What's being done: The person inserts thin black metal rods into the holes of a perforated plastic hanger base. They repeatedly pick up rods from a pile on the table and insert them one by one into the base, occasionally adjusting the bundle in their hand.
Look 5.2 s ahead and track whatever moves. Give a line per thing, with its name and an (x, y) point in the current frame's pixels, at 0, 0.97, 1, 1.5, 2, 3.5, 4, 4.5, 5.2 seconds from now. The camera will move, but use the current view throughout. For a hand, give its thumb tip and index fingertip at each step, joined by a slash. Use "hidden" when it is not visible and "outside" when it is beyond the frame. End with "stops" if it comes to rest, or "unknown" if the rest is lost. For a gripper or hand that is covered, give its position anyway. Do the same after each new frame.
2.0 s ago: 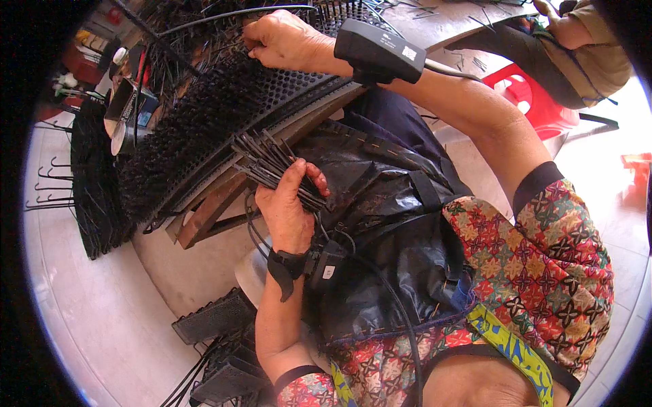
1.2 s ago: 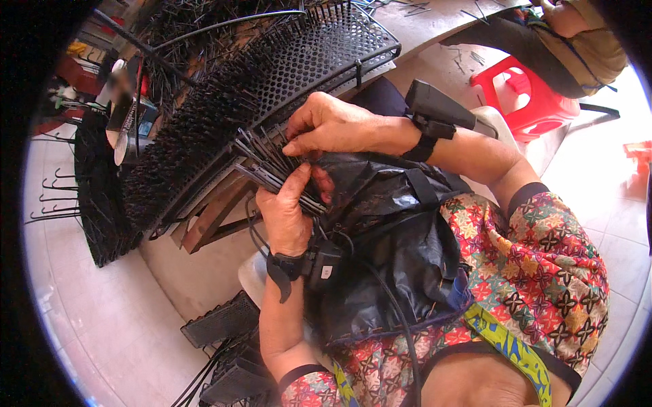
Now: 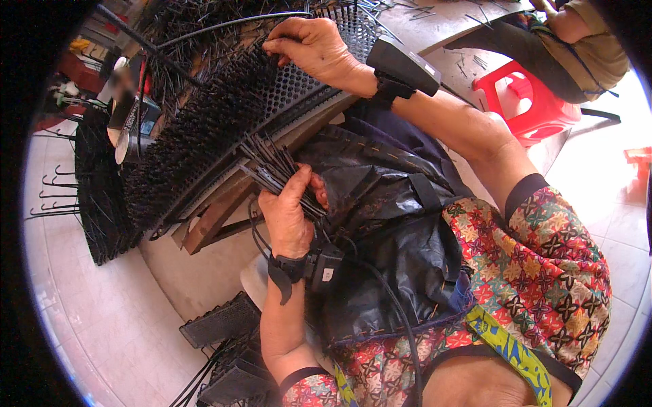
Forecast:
bundle of thin black rods: (280, 174) (285, 173) (284, 173) (294, 170) (292, 172) (288, 172) (288, 174) (297, 167) (331, 117)
thin black rod: hidden hidden hidden (301, 147) (306, 94) hidden hidden hidden hidden
left hand: (304, 168)/(306, 171) (308, 170)/(309, 171) (308, 170)/(309, 171) (321, 170)/(320, 166) (323, 171)/(320, 168) (313, 170)/(314, 168) (312, 170)/(313, 166) (325, 163)/(325, 156) (362, 113)/(358, 111)
right hand: (268, 45)/(265, 43) (249, 87)/(263, 76) (252, 88)/(264, 78) (290, 124)/(291, 127) (305, 62)/(309, 68) (247, 77)/(247, 71) (237, 98)/(252, 78) (298, 147)/(303, 147) (350, 78)/(353, 80)

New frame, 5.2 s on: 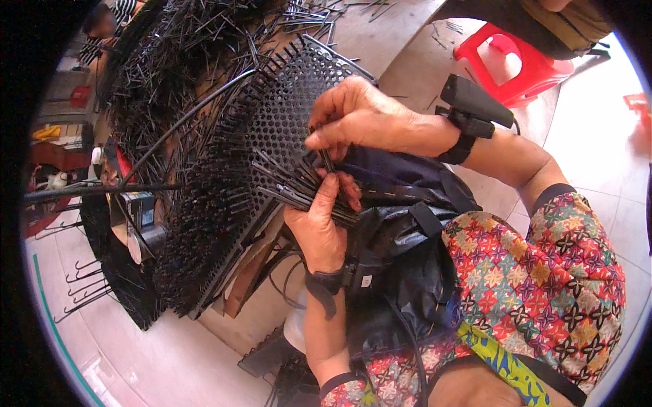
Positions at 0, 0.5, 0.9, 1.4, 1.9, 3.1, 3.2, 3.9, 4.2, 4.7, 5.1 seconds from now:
bundle of thin black rods: (304, 189) (312, 190) (318, 204) (326, 209) (327, 207) (326, 216) (326, 216) (322, 218) (326, 218) (328, 217) (326, 212)
thin black rod: (325, 157) (341, 151) (316, 57) (300, 76) (281, 83) hidden hidden hidden hidden hidden hidden
thin black rod: hidden hidden hidden hidden hidden hidden hidden (332, 175) (277, 102) hidden hidden
left hand: (333, 176)/(329, 171) (335, 176)/(337, 178) (336, 189)/(341, 193) (346, 195)/(351, 205) (346, 198)/(352, 204) (342, 205)/(347, 197) (343, 204)/(348, 196) (341, 204)/(345, 198) (346, 206)/(348, 200) (345, 204)/(349, 197) (344, 202)/(350, 192)
right hand: (308, 141)/(314, 137) (329, 133)/(327, 129) (318, 30)/(310, 22) (293, 60)/(288, 52) (277, 79)/(282, 70) (270, 90)/(264, 81) (269, 95)/(263, 87) (314, 151)/(318, 147) (268, 89)/(272, 78) (273, 134)/(276, 120) (342, 194)/(346, 185)

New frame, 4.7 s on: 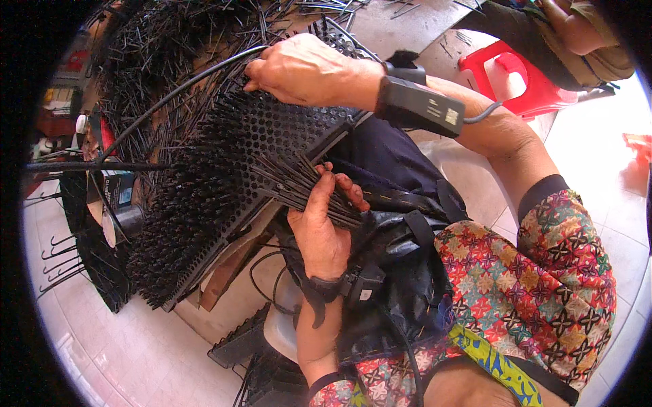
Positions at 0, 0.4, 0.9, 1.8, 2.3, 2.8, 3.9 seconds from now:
bundle of thin black rods: (306, 189) (304, 183) (309, 184) (320, 187) (315, 181) (316, 181) (320, 176)
thin black rod: hidden (334, 173) (298, 49) (263, 72) hidden hidden hidden
left hand: (326, 176)/(330, 169) (326, 173)/(333, 164) (328, 173)/(335, 165) (339, 175)/(348, 176) (335, 173)/(341, 165) (337, 174)/(342, 166) (343, 169)/(348, 160)
right hand: (255, 93)/(260, 79) (325, 164)/(330, 155) (291, 20)/(302, 16) (275, 66)/(269, 60) (307, 97)/(304, 84) (312, 42)/(296, 31) (322, 143)/(322, 134)

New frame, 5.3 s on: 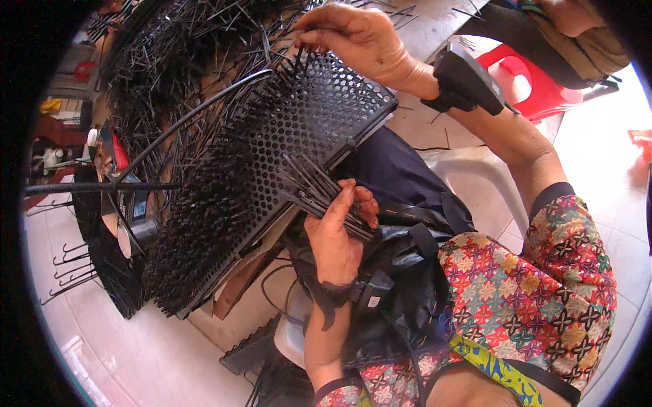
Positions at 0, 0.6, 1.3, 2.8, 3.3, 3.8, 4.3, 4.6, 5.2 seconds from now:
thin black rod: (303, 61) (300, 71) (284, 69) hidden hidden hidden hidden hidden hidden
thin black rod: hidden hidden hidden hidden hidden (346, 164) (347, 37) (341, 27) (320, 40)
left hand: (346, 190)/(349, 183) (348, 190)/(354, 184) (350, 186)/(354, 180) (345, 183)/(348, 177) (346, 182)/(349, 173) (349, 175)/(353, 162) (344, 177)/(352, 174) (348, 177)/(354, 175) unknown
right hand: (303, 40)/(297, 28) (303, 57)/(293, 50) (299, 71)/(297, 61) (320, 20)/(318, 11) (307, 63)/(307, 54) (336, 150)/(336, 148) (359, 17)/(354, 13) (349, 11)/(343, 6) (322, 35)/(327, 33)

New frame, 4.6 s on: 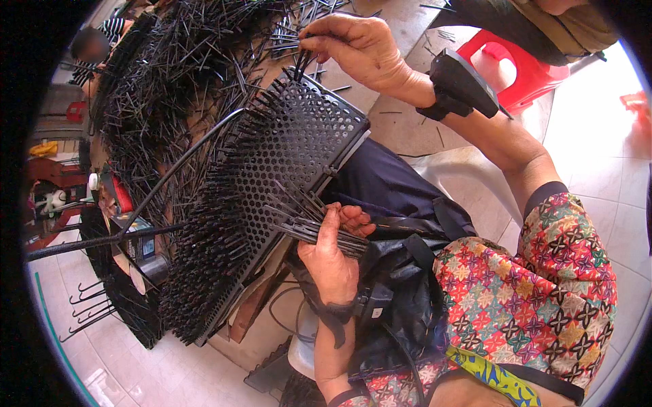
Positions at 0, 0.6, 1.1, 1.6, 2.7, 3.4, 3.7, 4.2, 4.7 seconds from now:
thin black rod: (302, 63) (285, 78) hidden hidden hidden hidden hidden hidden hidden
thin black rod: hidden hidden hidden (329, 186) (269, 85) hidden hidden hidden hidden
thin black rod: hidden hidden hidden hidden hidden (321, 180) (285, 78) hidden hidden
right hand: (307, 45)/(301, 40) (286, 73)/(292, 68) (297, 152)/(305, 140) (317, 167)/(322, 169) (287, 83)/(275, 76) (318, 158)/(313, 149) (287, 64)/(287, 51) (278, 132)/(295, 115) (299, 66)/(299, 59)

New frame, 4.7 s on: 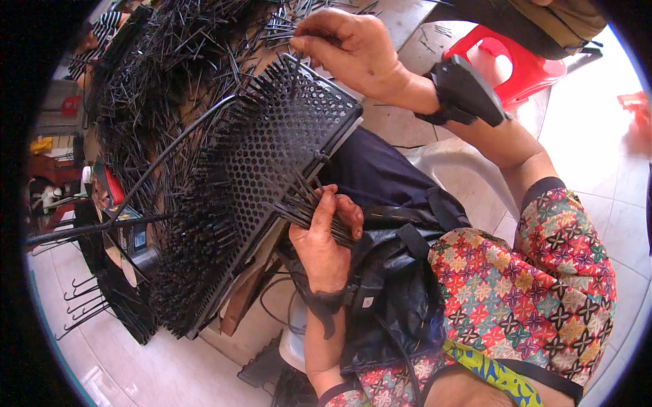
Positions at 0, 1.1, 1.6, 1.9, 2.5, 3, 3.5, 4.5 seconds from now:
bundle of thin black rods: (312, 214) (312, 209) (309, 207) (309, 208) (312, 209) (317, 211) (318, 197) (317, 218)
thin black rod: hidden (315, 143) (294, 51) (282, 68) (269, 69) hidden hidden hidden
thin black rod: hidden hidden hidden hidden hidden hidden (317, 174) (279, 52)
left hand: (329, 192)/(336, 187) (327, 190)/(335, 182) (325, 189)/(333, 186) (326, 190)/(331, 189) (326, 194)/(334, 189) (326, 195)/(338, 194) (340, 194)/(349, 190) (329, 210)/(337, 204)
right hand: (293, 48)/(294, 42) (304, 111)/(301, 109) (295, 33)/(293, 20) (295, 63)/(282, 51) (286, 65)/(280, 56) (262, 85)/(270, 63) (307, 157)/(305, 150) (283, 47)/(272, 36)

